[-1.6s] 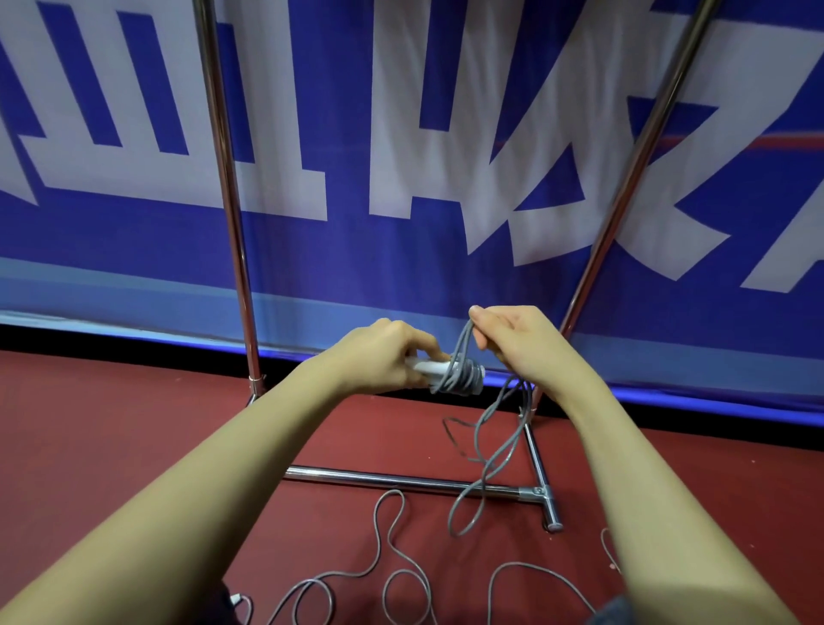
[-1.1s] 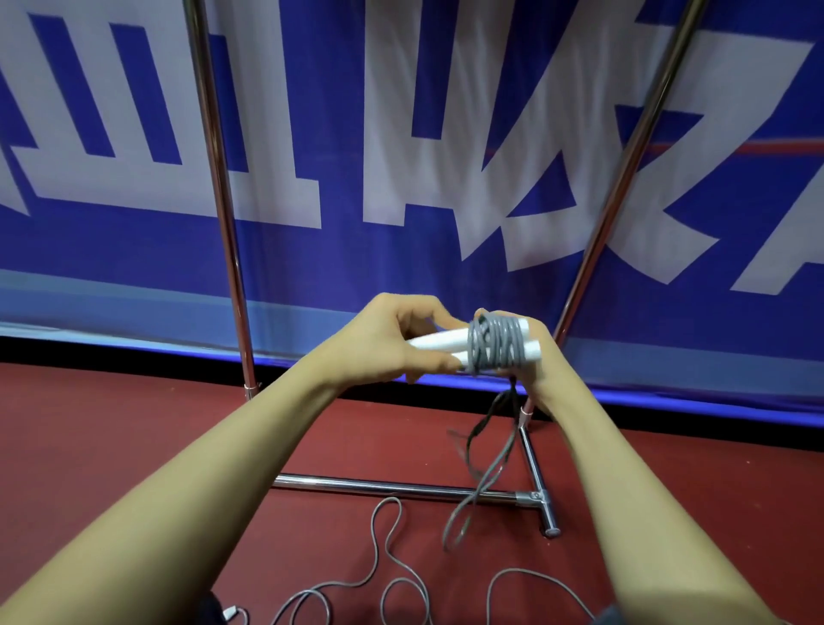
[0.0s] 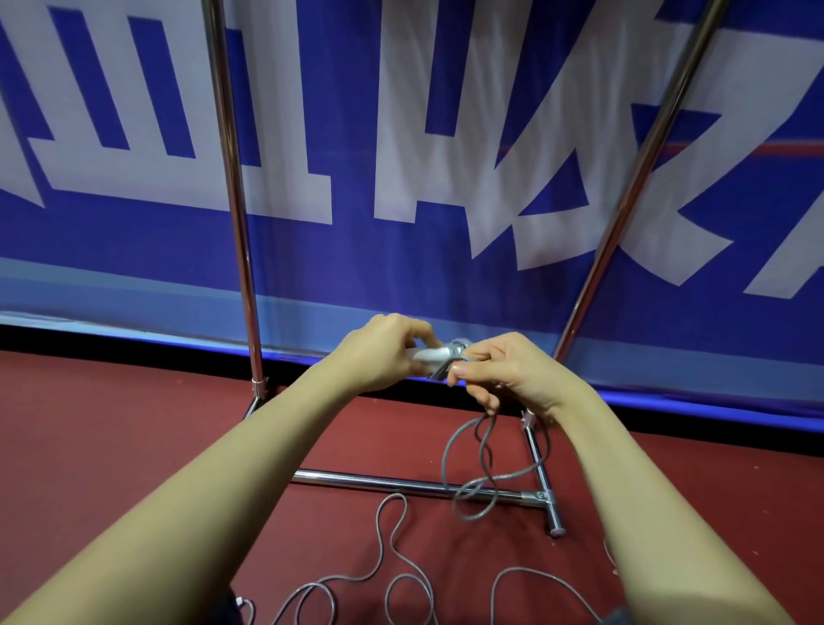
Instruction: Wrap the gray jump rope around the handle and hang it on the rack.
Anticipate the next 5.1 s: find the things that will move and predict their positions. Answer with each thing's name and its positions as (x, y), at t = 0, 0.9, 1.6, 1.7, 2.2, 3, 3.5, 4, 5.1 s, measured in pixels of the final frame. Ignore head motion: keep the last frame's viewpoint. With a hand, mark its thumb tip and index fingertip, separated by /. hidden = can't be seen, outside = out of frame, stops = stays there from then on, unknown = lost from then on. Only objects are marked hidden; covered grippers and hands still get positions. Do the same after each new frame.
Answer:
gray jump rope with white handles: (445, 357) (479, 292) (432, 288) (440, 297) (446, 366) (479, 289) (436, 272) (444, 279) (464, 364)
left hand: (440, 364)/(440, 353) (463, 327)/(444, 311) (420, 311)/(411, 305) (423, 320)/(418, 309) (422, 372)/(430, 358) (455, 328)/(454, 313) (422, 298)/(412, 293) (429, 304)/(419, 298) (433, 366)/(442, 341)
right hand: (448, 368)/(451, 384) (471, 327)/(456, 339) (440, 358)/(421, 350) (442, 353)/(422, 345) (453, 367)/(447, 362) (475, 327)/(476, 348) (433, 358)/(428, 353) (433, 356)/(423, 340) (472, 328)/(467, 340)

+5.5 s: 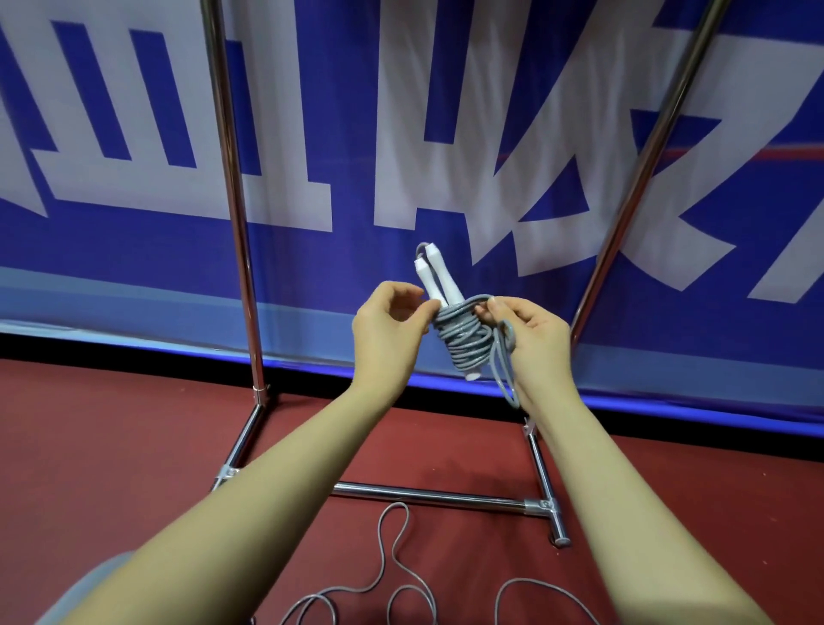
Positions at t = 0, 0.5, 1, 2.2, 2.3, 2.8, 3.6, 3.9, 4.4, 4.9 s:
gray jump rope with white handles: (460, 327) (446, 289) (455, 292) (430, 284) (432, 284) (414, 280) (424, 288) stops
left hand: (434, 304)/(424, 298) (458, 318)/(425, 252) (442, 332)/(449, 267) (446, 284)/(428, 252) (446, 284)/(429, 253) (426, 281)/(408, 254) (434, 286)/(417, 259) (437, 285)/(419, 254) (442, 288)/(425, 254) (437, 290)/(416, 263)
right hand: (492, 301)/(480, 303) (473, 302)/(467, 295) (480, 315)/(471, 295) (458, 311)/(452, 307) (465, 307)/(458, 303) (500, 311)/(490, 291) (470, 306)/(469, 291) (466, 305)/(469, 291) (427, 324)/(439, 325) (445, 330)/(449, 313)

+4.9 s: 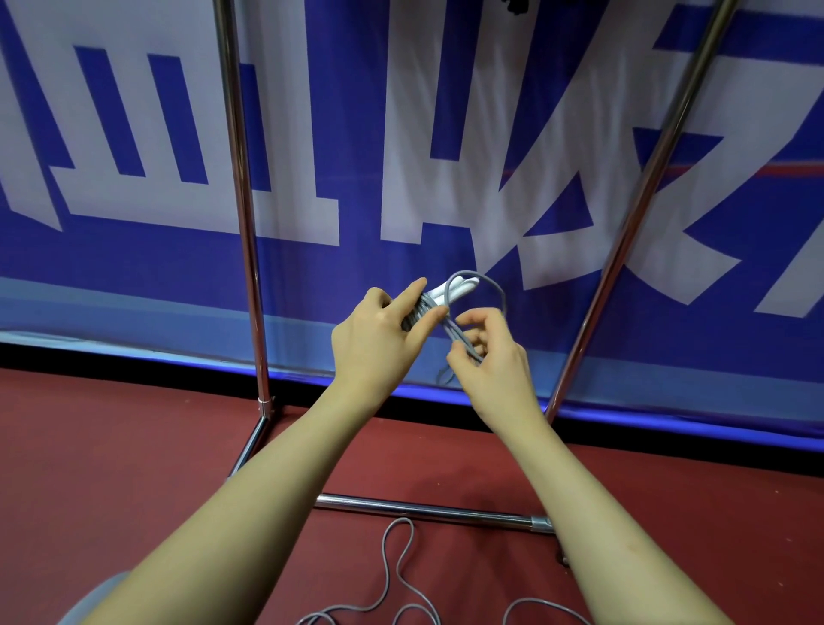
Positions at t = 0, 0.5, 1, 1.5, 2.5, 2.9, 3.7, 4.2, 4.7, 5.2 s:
gray jump rope with white handles: (434, 304) (433, 305) (437, 302) (441, 298) (443, 303) (462, 309) (461, 298) (468, 302) (467, 313) (461, 314)
left hand: (444, 305)/(423, 278) (444, 306)/(427, 283) (449, 300)/(432, 286) (450, 296)/(435, 283) (450, 290)/(431, 276) (468, 340)/(446, 321) (460, 324)/(440, 262) (471, 325)/(455, 273) (482, 334)/(461, 280) (480, 335)/(461, 281)
right hand: (451, 344)/(456, 327) (467, 335)/(471, 322) (465, 331)/(467, 324) (477, 337)/(468, 322) (460, 329)/(455, 329) (477, 320)/(466, 319) (482, 322)/(467, 311) (483, 318)/(465, 338) (482, 316)/(497, 352) (480, 329)/(474, 345)

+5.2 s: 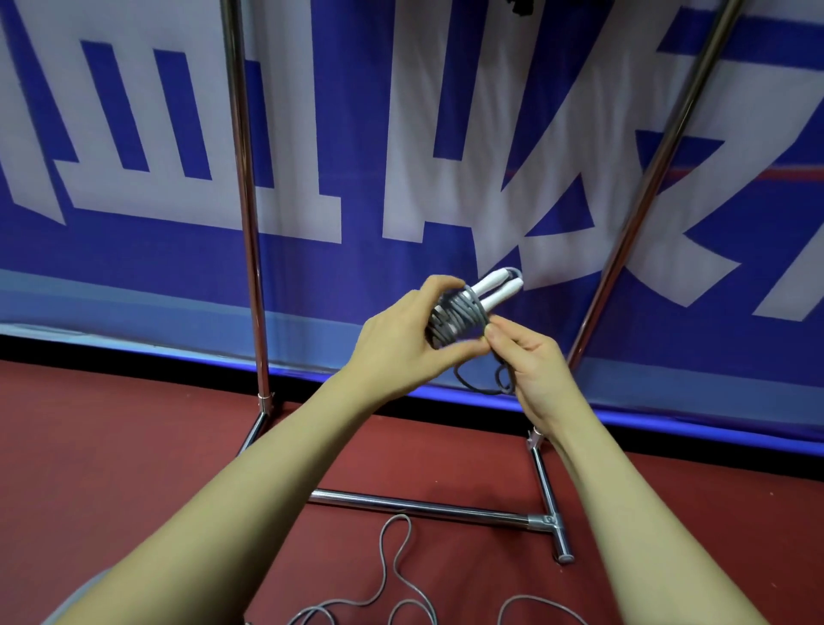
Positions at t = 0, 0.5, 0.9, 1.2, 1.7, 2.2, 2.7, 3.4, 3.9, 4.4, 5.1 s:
gray jump rope with white handles: (462, 313) (469, 302) (468, 294) (478, 302) (464, 305) (481, 301) (459, 291) (471, 296) (479, 286) (471, 290) (469, 287)
left hand: (480, 334)/(462, 281) (464, 318)/(461, 278) (466, 313)/(453, 268) (472, 313)/(471, 281) (467, 331)/(446, 265) (472, 319)/(465, 276) (463, 310)/(446, 257) (463, 300)/(455, 269) (475, 300)/(457, 254) (471, 307)/(453, 254) (461, 302)/(462, 253)
right hand: (480, 328)/(474, 344) (478, 318)/(468, 343) (497, 300)/(476, 326) (497, 305)/(477, 332) (486, 308)/(487, 350) (492, 305)/(498, 339) (485, 315)/(470, 327) (488, 318)/(479, 305) (495, 305)/(481, 308) stops

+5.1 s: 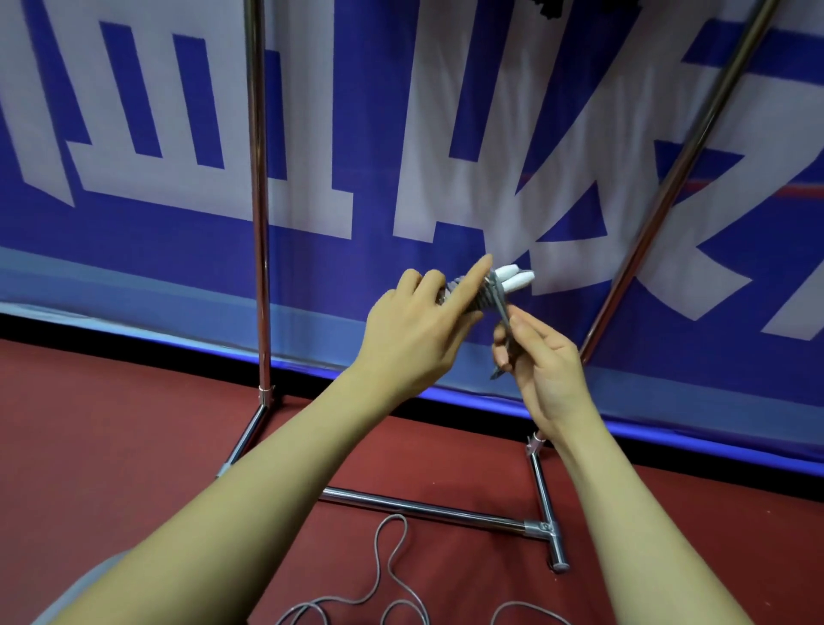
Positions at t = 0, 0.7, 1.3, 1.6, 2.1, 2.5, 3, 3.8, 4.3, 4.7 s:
gray jump rope with white handles: (483, 290) (488, 293) (487, 291) (481, 291) (466, 299) (475, 303) (474, 305) (489, 309) (486, 309) (490, 317)
left hand: (475, 306)/(478, 255) (482, 303)/(472, 264) (479, 307)/(483, 265) (480, 318)/(503, 269) (460, 317)/(484, 288) (481, 325)/(498, 295) (479, 321)/(474, 264) (498, 328)/(481, 284) (481, 317)/(476, 287) (482, 317)/(481, 301)
right hand: (509, 316)/(492, 314) (501, 310)/(495, 330) (505, 310)/(496, 314) (503, 320)/(489, 309) (507, 323)/(500, 301) (512, 327)/(506, 319) (506, 311)/(493, 300) (519, 308)/(503, 309) (510, 314)/(495, 323) (515, 321)/(504, 333)

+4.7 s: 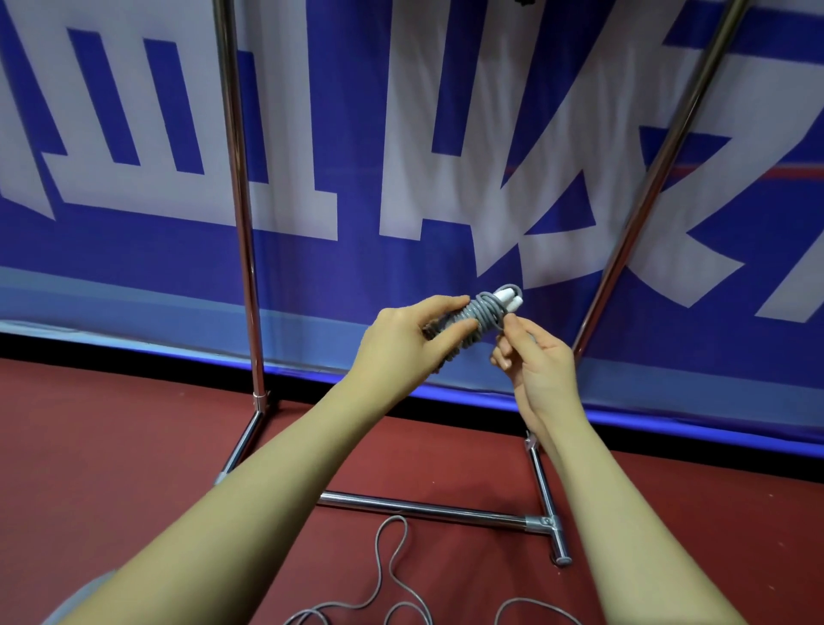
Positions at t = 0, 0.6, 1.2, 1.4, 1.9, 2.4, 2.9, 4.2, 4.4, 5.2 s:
gray jump rope with white handles: (476, 314) (483, 293) (483, 293) (473, 277) (471, 287) (491, 301) (483, 301) (480, 304) (464, 298) (491, 321)
left hand: (467, 315)/(466, 298) (461, 308)/(469, 258) (475, 320)/(472, 262) (446, 298)/(485, 254) (468, 307)/(479, 262) (480, 311)/(495, 273) (481, 322)/(498, 262) (476, 320)/(482, 263) (465, 317)/(481, 269) (491, 336)/(506, 282)
right hand: (502, 317)/(492, 330) (505, 298)/(492, 309) (508, 305)/(498, 302) (509, 294)/(490, 283) (511, 291)/(515, 305) (525, 296)/(525, 295) (512, 299)/(512, 299) (501, 307)/(502, 293) (499, 293)/(490, 300) (517, 298)/(523, 278)

